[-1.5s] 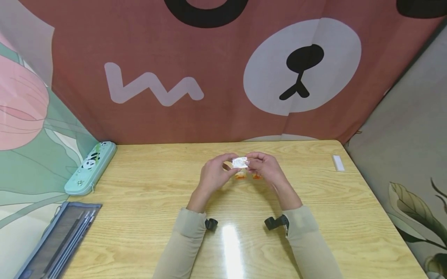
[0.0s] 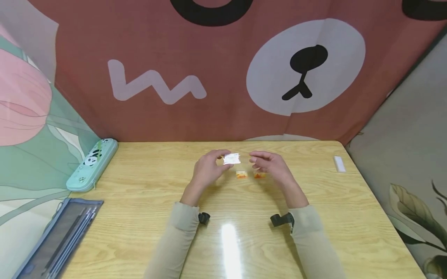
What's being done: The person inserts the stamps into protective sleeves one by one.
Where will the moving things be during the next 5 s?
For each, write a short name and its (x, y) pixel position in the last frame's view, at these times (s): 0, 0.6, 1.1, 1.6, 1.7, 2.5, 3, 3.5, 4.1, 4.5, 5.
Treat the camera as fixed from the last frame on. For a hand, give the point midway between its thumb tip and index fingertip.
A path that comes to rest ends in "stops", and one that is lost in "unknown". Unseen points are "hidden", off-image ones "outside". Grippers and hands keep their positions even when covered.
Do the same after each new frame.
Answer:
pale pink stamp in clear sleeve: (231, 159) (219, 158) (216, 164) (221, 166) hidden hidden hidden hidden hidden hidden hidden
orange and yellow stamp: (241, 174) (241, 174) (241, 174) (241, 174) (241, 174) (241, 174) (242, 175) (242, 176) (243, 164) (251, 154) (254, 155)
clear protective sleeve: hidden hidden hidden hidden hidden hidden hidden (241, 161) (234, 155) (235, 149) (237, 155)
left hand: (234, 159) (222, 159) (218, 164) (225, 158) (229, 157) (238, 160) (238, 158) (239, 160) (236, 153) (233, 149) (234, 160)
right hand: (253, 156) (256, 158) (253, 165) (251, 169) (249, 169) (247, 173) (245, 174) (247, 177) (248, 167) (256, 154) (259, 157)

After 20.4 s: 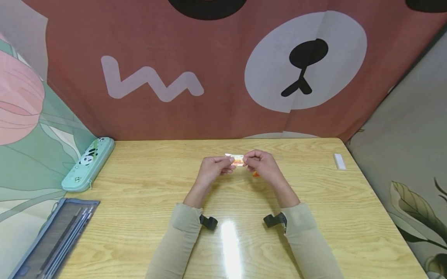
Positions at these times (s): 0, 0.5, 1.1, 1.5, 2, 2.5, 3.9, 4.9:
right hand: (245, 159) (244, 159) (244, 160) (244, 161) (243, 161) (245, 161) (260, 160) (262, 168)

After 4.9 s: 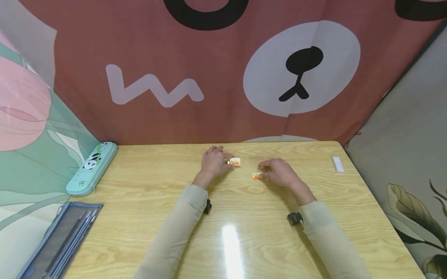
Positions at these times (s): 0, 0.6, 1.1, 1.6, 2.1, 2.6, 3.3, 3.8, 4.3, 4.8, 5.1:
orange and yellow stamp: (257, 176) (257, 176) (257, 176) (257, 176) (258, 176) (257, 175) (256, 171) (260, 159) (256, 155) stops
clear protective sleeve: hidden hidden hidden hidden hidden hidden (253, 161) (251, 154) (241, 148) (237, 154) (238, 157)
left hand: (236, 162) (236, 163) (240, 158) (247, 155) (251, 156) (255, 158) (255, 162) (253, 155) (241, 148) (235, 154) (237, 156)
right hand: (261, 171) (260, 174) (260, 175) (260, 176) (261, 175) (260, 175) (260, 171) (262, 160) (260, 152) (258, 155) (259, 156)

